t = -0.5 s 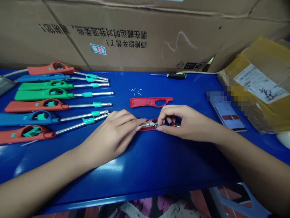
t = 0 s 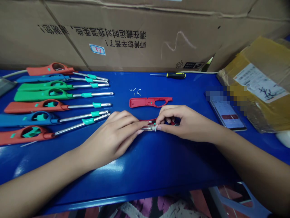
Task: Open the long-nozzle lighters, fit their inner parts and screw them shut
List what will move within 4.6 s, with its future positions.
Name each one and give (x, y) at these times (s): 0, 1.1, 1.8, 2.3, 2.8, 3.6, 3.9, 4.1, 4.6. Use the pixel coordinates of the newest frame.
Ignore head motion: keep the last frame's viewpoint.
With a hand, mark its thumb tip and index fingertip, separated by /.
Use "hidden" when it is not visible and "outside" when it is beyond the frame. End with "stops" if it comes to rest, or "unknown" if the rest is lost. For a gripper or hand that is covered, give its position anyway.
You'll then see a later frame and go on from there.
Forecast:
left hand: (139, 133)/(149, 125) (141, 133)/(152, 115) (141, 135)/(158, 121) (139, 133)/(156, 121) (140, 131)/(153, 119) (139, 132)/(155, 121) (143, 131)/(155, 122) (147, 133)/(155, 125) (153, 139)/(154, 127)

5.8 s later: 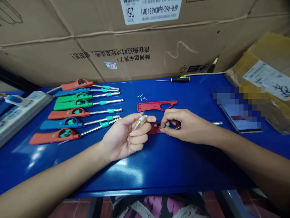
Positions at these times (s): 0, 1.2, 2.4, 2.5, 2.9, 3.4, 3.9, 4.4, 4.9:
clear lighter gas tank: (140, 123) hidden (152, 126) (152, 126) (153, 126) (153, 126) (153, 127) (150, 127) (150, 127)
left hand: (144, 115)/(153, 122) (154, 122)/(152, 127) (153, 128)/(159, 125) (153, 128)/(159, 125) (152, 128)/(159, 124) (153, 128)/(160, 124) (154, 129)/(161, 124) (153, 129)/(157, 120) (154, 130)/(158, 120)

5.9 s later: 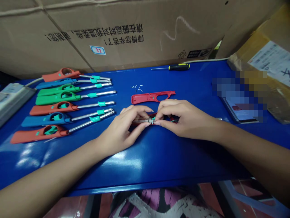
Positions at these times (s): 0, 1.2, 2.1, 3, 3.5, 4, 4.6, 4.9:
clear lighter gas tank: (143, 121) (142, 122) (142, 121) (142, 123) (141, 123) (143, 120) (141, 126) (144, 126)
left hand: (148, 124)/(151, 112) (150, 126)/(152, 115) (151, 125)/(150, 112) (152, 126)/(151, 114) (149, 127)/(146, 116) (141, 127)/(146, 113) (145, 131)/(146, 115) (144, 124)/(146, 112)
right hand: (157, 122)/(156, 125) (161, 124)/(156, 124) (156, 120)/(156, 123) (158, 122)/(160, 125) (152, 128)/(148, 122) (154, 123)/(150, 120) (152, 127)/(146, 123) (156, 119)/(152, 113)

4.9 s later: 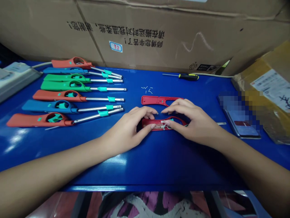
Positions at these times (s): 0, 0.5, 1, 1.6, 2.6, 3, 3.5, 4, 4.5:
red lighter cover half: (161, 101) (161, 101) (161, 101) (161, 101) (160, 105) (157, 114) (162, 119) (160, 121) (160, 122)
left hand: (155, 125)/(157, 114) (151, 126)/(158, 116) (151, 125)/(159, 117) (154, 134)/(164, 121) (150, 106)/(148, 92) (154, 118)/(158, 110) (154, 129)/(160, 116) (154, 130)/(160, 119) (155, 129)/(160, 120)
right hand: (166, 122)/(162, 115) (168, 119)/(165, 115) (189, 107)/(187, 108) (184, 128)/(184, 124) (191, 111)/(191, 113) (186, 118)/(185, 118) (177, 126)/(172, 107) (173, 128)/(169, 120) (173, 128)/(169, 120)

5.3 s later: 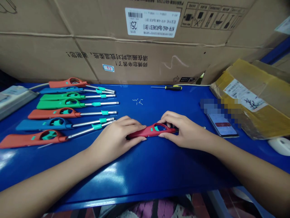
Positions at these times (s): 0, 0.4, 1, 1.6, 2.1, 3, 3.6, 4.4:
red lighter body with metal nozzle: (155, 132) (155, 133) (155, 134) (153, 130) (153, 130) (153, 127) (153, 132) (155, 124)
left hand: (145, 138)/(148, 129) (143, 139)/(148, 130) (143, 139)/(146, 131) (142, 135)/(147, 126) (144, 138)/(148, 129) (140, 118)/(146, 122) (144, 138)/(151, 129) (142, 132)/(144, 122)
right hand: (161, 135)/(159, 128) (164, 135)/(160, 130) (161, 137)/(159, 129) (162, 132)/(157, 127) (161, 130)/(159, 127) (161, 133)/(154, 119) (158, 133)/(152, 127) (172, 123)/(171, 121)

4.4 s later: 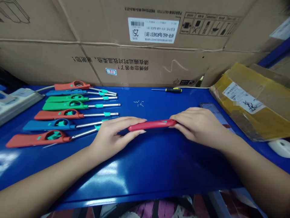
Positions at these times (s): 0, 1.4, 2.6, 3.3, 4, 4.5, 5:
black and yellow screwdriver: (170, 90) (170, 90) (168, 88) (167, 97) (171, 95) (170, 103) (182, 106)
small silver screw: hidden hidden hidden hidden (135, 105) (142, 122) (145, 129)
left hand: (143, 132)/(145, 123) (144, 129)/(143, 117) (141, 130)/(145, 122) (134, 110)/(136, 108) (136, 105)/(135, 107) (144, 121)/(140, 115) (148, 130)/(146, 124)
right hand: (172, 124)/(171, 122) (167, 126)/(165, 123) (169, 98)/(168, 91) (168, 100)/(169, 102) (172, 100)/(174, 103) (175, 100)/(171, 99) (192, 94)/(183, 99)

